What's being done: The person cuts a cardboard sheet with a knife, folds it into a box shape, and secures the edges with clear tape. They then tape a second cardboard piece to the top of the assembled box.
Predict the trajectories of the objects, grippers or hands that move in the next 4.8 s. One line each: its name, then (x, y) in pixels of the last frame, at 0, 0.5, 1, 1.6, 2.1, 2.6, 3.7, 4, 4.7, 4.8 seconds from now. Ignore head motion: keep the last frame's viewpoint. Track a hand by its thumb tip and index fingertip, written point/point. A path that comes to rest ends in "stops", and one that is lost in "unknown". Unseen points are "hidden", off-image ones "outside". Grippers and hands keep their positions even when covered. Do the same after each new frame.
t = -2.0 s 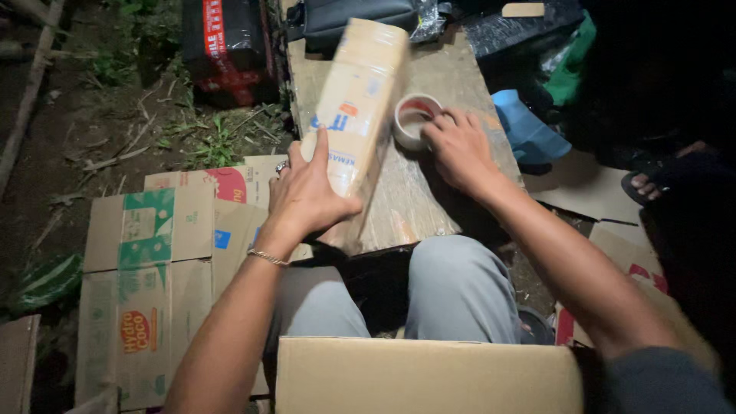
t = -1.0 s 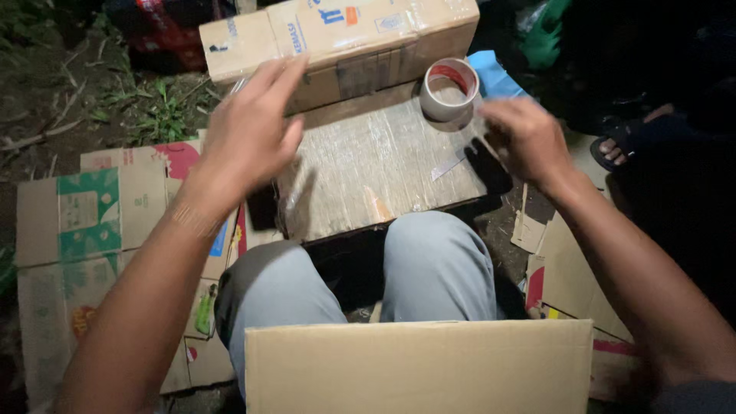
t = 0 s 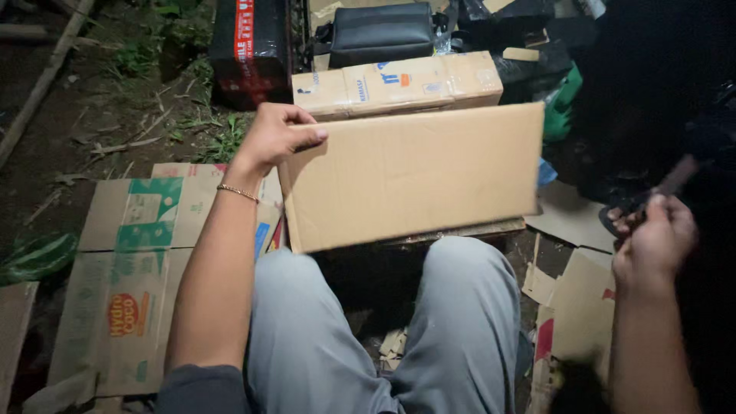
thin knife blade: (673, 182) (451, 217) (421, 210) (416, 218) (579, 133) (498, 81) (467, 145) (451, 164) (465, 143) (460, 146)
large plain cardboard sheet: (412, 176) (436, 171) (415, 177) (418, 227) (415, 195) (413, 169) (410, 166) (416, 167) (443, 177) (436, 180)
left hand: (323, 134)/(317, 130) (329, 130)/(327, 127) (317, 127)/(317, 123) (283, 163)/(302, 170) (268, 146)/(288, 153) (288, 122)/(300, 122) (300, 174)/(283, 147) (329, 174)/(315, 147) (372, 159)/(347, 142) (375, 150)/(349, 148)
right hand: (657, 194)/(656, 187) (458, 252)/(454, 250) (423, 224)/(426, 238) (434, 248)/(427, 256) (569, 147)/(562, 147) (509, 101)/(507, 101) (458, 173)/(452, 183) (452, 175)/(454, 190) (451, 168)/(441, 182) (447, 174)/(442, 191)

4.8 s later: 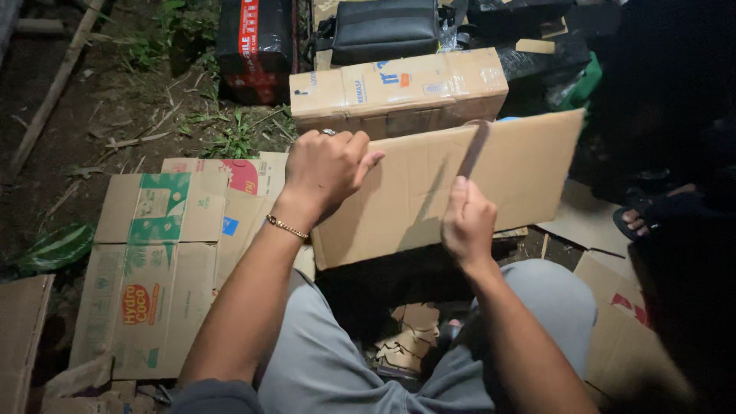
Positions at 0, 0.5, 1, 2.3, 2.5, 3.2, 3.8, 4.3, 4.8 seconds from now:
thin knife blade: (473, 152) (431, 170) (435, 173) (420, 167) (417, 154) (423, 172) (427, 155) (421, 128) (426, 187)
large plain cardboard sheet: (446, 187) (461, 206) (451, 215) (450, 211) (449, 213) (452, 207) (467, 170) stops
left hand: (384, 155)/(357, 153) (391, 175)/(380, 170) (397, 172)/(384, 178) (400, 168)/(382, 171) (404, 173)/(383, 176) (406, 168)/(383, 172) (409, 168)/(386, 157) (410, 158)/(384, 159) (407, 151)/(387, 147)
right hand: (459, 182)/(451, 198) (431, 199)/(432, 211) (433, 197)/(437, 210) (421, 192)/(429, 208) (419, 178)/(429, 192) (425, 199)/(437, 216) (431, 191)/(444, 210) (422, 160)/(434, 178) (420, 204)/(430, 213)

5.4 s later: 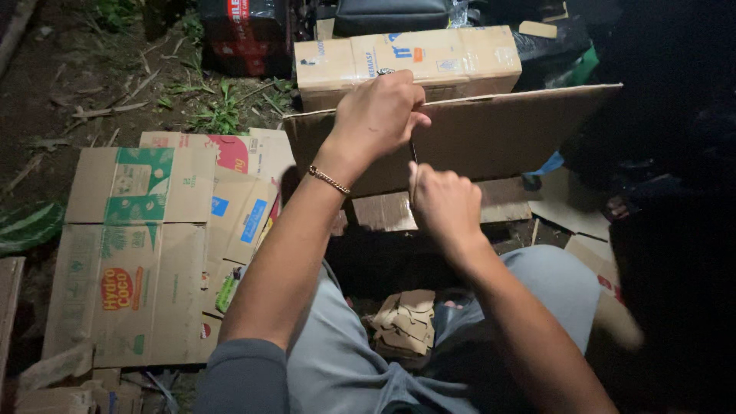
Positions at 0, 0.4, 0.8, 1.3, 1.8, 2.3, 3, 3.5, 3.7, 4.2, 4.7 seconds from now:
thin knife blade: (413, 152) (410, 149) (412, 156) (414, 174) (412, 200) (404, 191) (523, 119) (593, 153) (616, 164) (666, 188) (441, 123)
large plain cardboard sheet: (449, 140) (451, 139) (456, 134) (457, 135) (453, 144) (454, 134) (461, 165) (573, 227) (608, 278) (610, 302) hidden
small plain cardboard piece: hidden hidden hidden hidden hidden hidden hidden (402, 174) (439, 169) (424, 169) (415, 172)
left hand: (428, 122)/(411, 111) (424, 126)/(413, 104) (426, 127)/(413, 106) (428, 128)/(414, 97) (427, 134)/(411, 101) (426, 132)/(413, 100) (416, 150)/(417, 127) (402, 110)/(403, 97) (395, 103)/(398, 86) (393, 144)/(399, 123) (392, 163)/(386, 146)
right hand: (411, 166)/(425, 187) (410, 176)/(417, 183) (410, 165)/(421, 183) (413, 205)/(422, 222) (415, 224)/(420, 230) (412, 200)/(417, 201) (517, 137)/(518, 123) (628, 197)/(638, 207) (649, 239)/(648, 239) (649, 218)/(624, 237) (437, 162)/(450, 174)

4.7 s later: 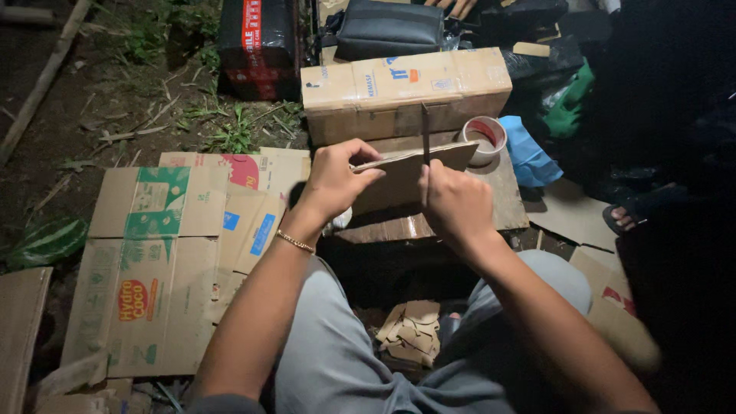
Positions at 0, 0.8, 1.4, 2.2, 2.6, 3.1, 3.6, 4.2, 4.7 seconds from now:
thin knife blade: (425, 136) (432, 148) (418, 150) (420, 141) (421, 153) (418, 162) (415, 155) (414, 140) (417, 179)
small plain cardboard piece: (403, 181) (408, 181) (407, 172) (409, 185) (407, 190) (414, 181) (411, 174) (414, 171) (414, 177)
left hand: (381, 173)/(376, 157) (378, 173)/(382, 155) (388, 168)/(393, 158) (390, 180)/(395, 168) (392, 176)/(393, 166) (401, 162)/(401, 156) (405, 153)/(404, 155) stops
right hand: (422, 170)/(435, 182) (427, 180)/(435, 185) (421, 181)/(432, 194) (418, 177)/(427, 185) (418, 186)/(427, 195) (416, 190)/(431, 208) (418, 181)/(430, 198) (413, 170)/(425, 185) (416, 203)/(424, 206)

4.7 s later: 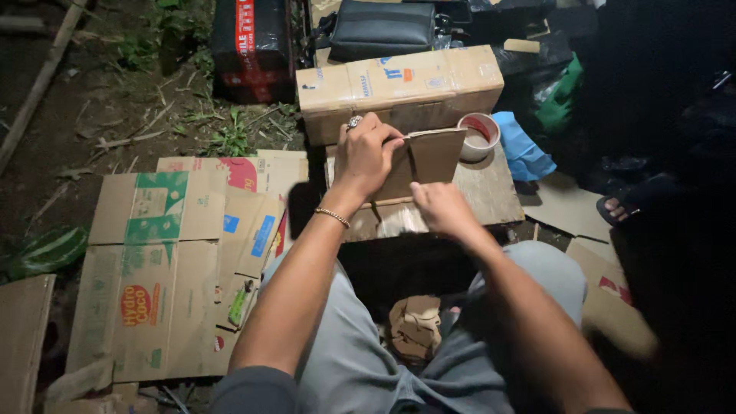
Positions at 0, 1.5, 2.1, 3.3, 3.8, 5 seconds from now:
thin knife blade: (413, 168) (413, 181) hidden (416, 207) hidden (407, 215)
small plain cardboard piece: (408, 164) (416, 163) (411, 158) (423, 186) (416, 185) (401, 178)
left hand: (400, 144)/(398, 144) (424, 146)/(415, 136) (415, 158)/(406, 143) (418, 166)/(420, 161) (411, 177)/(410, 165) (425, 169)/(400, 149)
right hand: (411, 192)/(420, 195) (413, 196)/(427, 211) (410, 182)/(417, 190) (423, 226)/(431, 234) (411, 207)/(421, 219) (414, 236)/(431, 254)

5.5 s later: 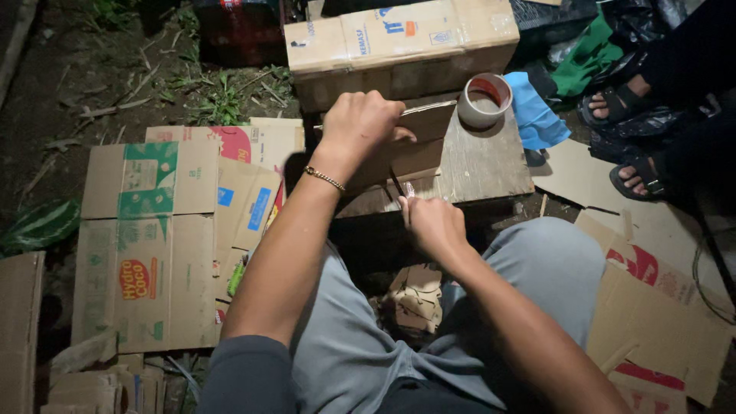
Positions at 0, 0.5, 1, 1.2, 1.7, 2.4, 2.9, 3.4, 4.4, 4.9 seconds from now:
long taped cardboard box: (400, 48) (400, 48) (400, 48) (400, 48) (400, 48) (400, 48) (400, 48) (400, 48) (398, 68) (282, 133)
thin knife blade: (397, 184) (405, 193) hidden hidden hidden (467, 88) (582, 77) (509, 88) hidden hidden
small plain cardboard piece: (389, 152) (389, 162) (388, 165) (391, 166) (365, 137) (356, 197) (333, 185) (399, 167) (415, 160) (415, 160)
small creased cardboard piece: hidden hidden hidden hidden hidden (423, 150) (524, 119) (468, 138) (556, 93) (542, 88)
left hand: (411, 142)/(387, 122) (393, 159)/(396, 128) (402, 154)/(392, 128) (432, 147)/(389, 133) (417, 125)/(372, 106) (403, 125)/(365, 129) (339, 142)/(324, 136) (376, 148)/(368, 145) (303, 130)/(298, 52) (216, 211)/(205, 176)
right hand: (404, 203)/(416, 216) (421, 212)/(433, 220) (403, 199)/(406, 201) (402, 205)/(407, 209) (410, 278)/(425, 290) (462, 122)/(440, 148) (560, 105)/(530, 126) (505, 113)/(489, 145) (579, 113)/(564, 122) (557, 108)/(547, 116)

